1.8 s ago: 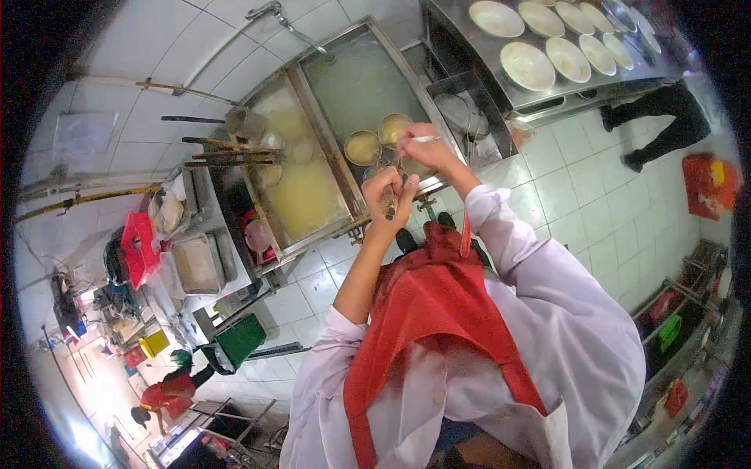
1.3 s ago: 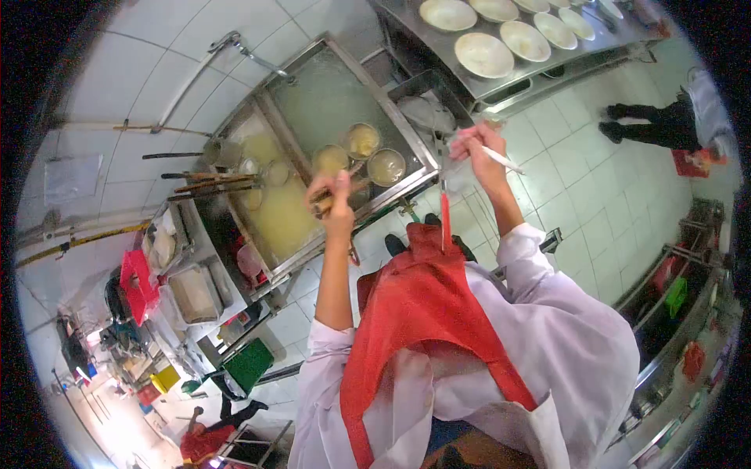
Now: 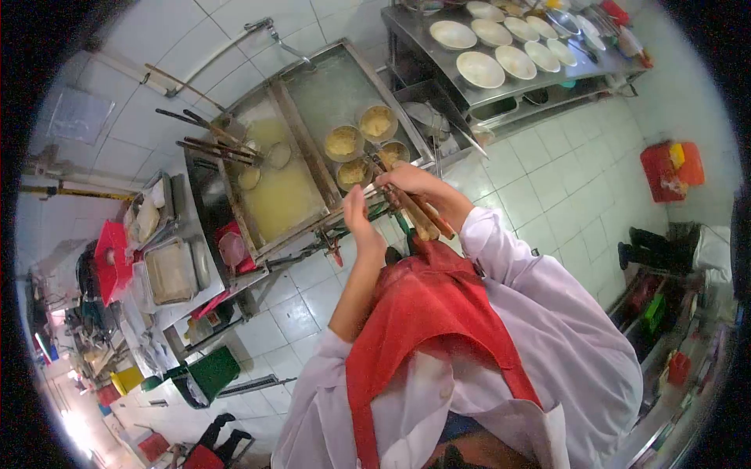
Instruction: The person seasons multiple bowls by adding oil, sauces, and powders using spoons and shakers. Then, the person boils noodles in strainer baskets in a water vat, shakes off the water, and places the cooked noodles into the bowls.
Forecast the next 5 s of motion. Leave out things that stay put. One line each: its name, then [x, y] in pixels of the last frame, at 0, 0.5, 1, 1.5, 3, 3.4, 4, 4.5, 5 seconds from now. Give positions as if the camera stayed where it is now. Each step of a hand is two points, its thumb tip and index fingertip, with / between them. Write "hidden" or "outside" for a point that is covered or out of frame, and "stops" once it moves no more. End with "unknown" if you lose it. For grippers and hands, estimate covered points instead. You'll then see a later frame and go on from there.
bunch of wooden-handled noodle strainers: [368, 143] [373, 146] [370, 144] [371, 147] [360, 152] [361, 153] [375, 126] stops
left hand: [363, 198]/[367, 185] [385, 155]/[399, 163] [386, 158]/[397, 165] [391, 161]/[401, 165] [321, 269]/[335, 260] [322, 262]/[335, 254] [392, 155]/[396, 152] outside outside
right hand: [379, 177]/[383, 184] [386, 178]/[394, 188] [387, 202]/[396, 184] [390, 201]/[395, 186] [353, 132]/[355, 135] [344, 120]/[346, 125] [524, 97]/[508, 98] [554, 65]/[546, 65] [546, 57]/[540, 58]

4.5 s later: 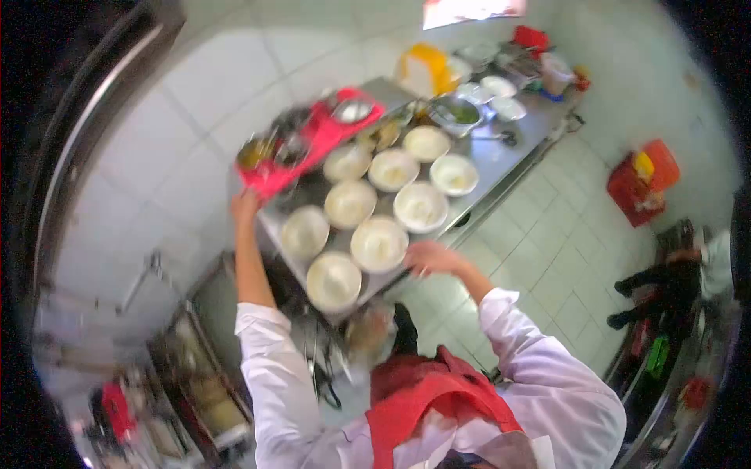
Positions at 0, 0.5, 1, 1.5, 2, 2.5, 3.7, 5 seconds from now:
steel pot of yellow oil: [255, 155] [255, 151] [243, 143] [273, 199] [273, 238] [280, 237] [337, 190] [404, 140]
metal oil spoon: hidden hidden [256, 139] [284, 203] [306, 211] [305, 212] [363, 180] [423, 147]
left hand: [251, 182]/[255, 184] [247, 161]/[249, 166] [229, 156]/[236, 164] [258, 216]/[268, 225] [264, 255]/[272, 261] [270, 253]/[277, 262] [322, 202]/[328, 211] [389, 146]/[391, 156]
right hand: [407, 257]/[404, 251] [408, 230]/[407, 225] [323, 143]/[322, 131] [290, 184]/[300, 180] [316, 187]/[321, 188] [317, 191]/[319, 190] [377, 163]/[380, 162] [435, 131]/[440, 133]

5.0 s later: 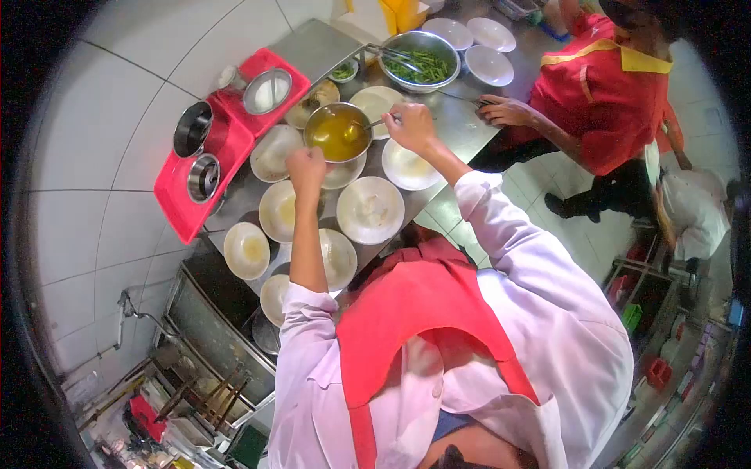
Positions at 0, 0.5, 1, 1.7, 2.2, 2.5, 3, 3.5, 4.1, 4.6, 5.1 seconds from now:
steel pot of yellow oil: [338, 132] [330, 130] [364, 137] [361, 152] [360, 187] [336, 203] [305, 223] [290, 247] [262, 279] [250, 300] [228, 308]
metal oil spoon: [370, 125] [393, 96] [401, 127] [431, 151] [392, 180] [386, 187] [379, 201] [337, 216] [314, 235] [292, 248] [280, 267]
left hand: [317, 146]/[323, 156] [310, 141]/[313, 154] [343, 147]/[343, 160] [341, 165]/[337, 178] [335, 201]/[335, 209] [314, 218]/[316, 225] [286, 242]/[292, 252] [272, 267]/[278, 275] [251, 301]/[259, 304] [243, 322]/[251, 322] [223, 327]/[232, 328]
right hand: [383, 112]/[391, 112] [419, 95]/[420, 94] [432, 119]/[435, 122] [461, 166]/[465, 168] [415, 189]/[420, 190] [415, 200]/[419, 201] [404, 228]/[407, 227] [345, 235]/[353, 231] [323, 264]/[330, 261] [287, 269]/[292, 262] [279, 285]/[279, 282]

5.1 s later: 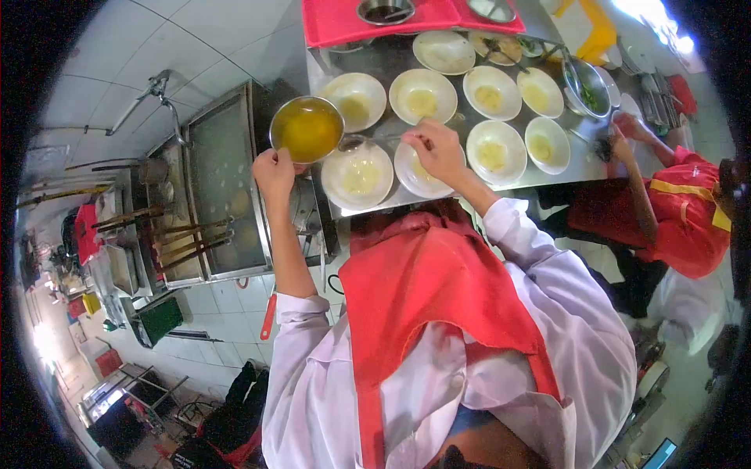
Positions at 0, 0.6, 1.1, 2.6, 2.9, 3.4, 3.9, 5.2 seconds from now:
steel pot of yellow oil: [306, 129] [325, 16] outside stops
metal oil spoon: [370, 141] outside stops
small steel bowl of white powder: [490, 8] [490, 8] outside [329, 114] [327, 109] [344, 99] [396, 84] [459, 74]
small metal powder spoon: [492, 9] [492, 9] [492, 9] [362, 100] [352, 108] [368, 95] [423, 89] [516, 89]
left hand: [283, 144]/[288, 154] [293, 21]/[302, 32] outside [301, 105]/[310, 105] [299, 97]/[306, 100] [316, 82]/[317, 88] [376, 63]/[379, 70] [456, 50]/[452, 60]
right hand: [406, 138]/[408, 135] [492, 1]/[508, 4] [515, 7]/[515, 16] [373, 84]/[373, 85] [361, 90]/[363, 90] [383, 76]/[385, 76] [442, 76]/[442, 76] [540, 87]/[540, 89]

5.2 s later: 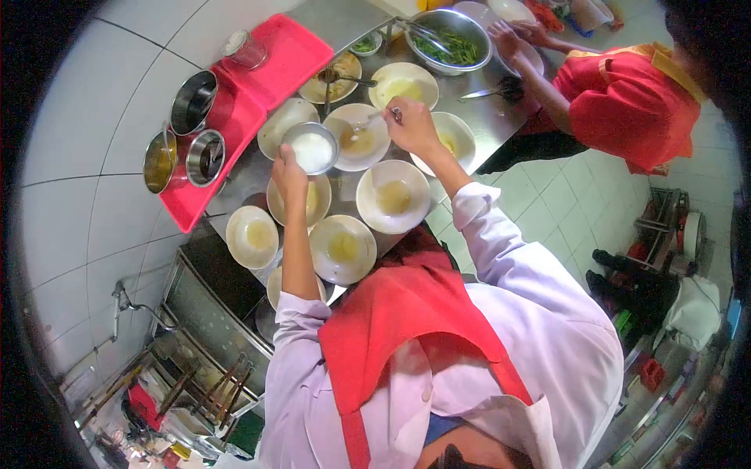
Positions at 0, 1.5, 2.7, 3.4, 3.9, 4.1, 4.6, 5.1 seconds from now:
small steel bowl of white powder: [310, 149] [389, 104] [399, 160] [379, 193] [348, 200] [345, 212] [288, 244] [293, 261]
small metal powder spoon: [370, 121] [416, 97] [430, 162] [400, 192] [402, 201] [365, 217] [339, 238] [307, 259]
left hand: [284, 142]/[293, 143] [371, 86]/[373, 92] [383, 145]/[379, 146] [361, 184]/[361, 176] [326, 195]/[330, 189] [321, 211]/[321, 203] [264, 252]/[267, 245] [267, 271]/[267, 260]
right hand: [384, 110]/[388, 109] [424, 90]/[426, 91] [446, 149]/[448, 148] [415, 180]/[418, 178] [419, 187]/[421, 184] [377, 201]/[380, 198] [343, 219]/[348, 213] [311, 245]/[313, 241]

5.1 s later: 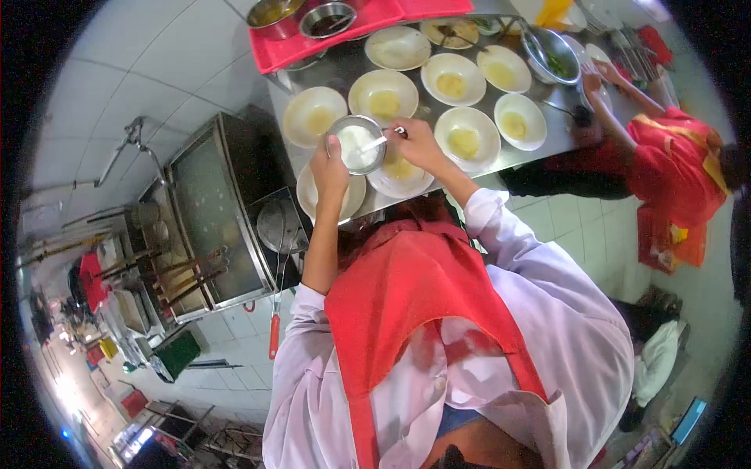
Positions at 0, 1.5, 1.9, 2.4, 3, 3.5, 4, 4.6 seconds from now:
small steel bowl of white powder: [356, 144] outside stops
small metal powder spoon: [378, 142] hidden hidden [435, 1] stops
metal seasoning shaker: hidden hidden [327, 48] [318, 86] [310, 100] [386, 79] [457, 58] [508, 52]
left hand: [333, 132]/[332, 129] outside [350, 68]/[314, 61] [319, 96]/[301, 81] [320, 106]/[308, 93] [390, 89]/[378, 71] [471, 67]/[465, 49] [523, 62]/[518, 48]
right hand: [389, 131]/[390, 132] outside [376, 50]/[366, 57] [310, 66]/[318, 61] [304, 93]/[305, 69] [390, 47]/[402, 21] [466, 44]/[477, 31] [535, 30]/[555, 23]

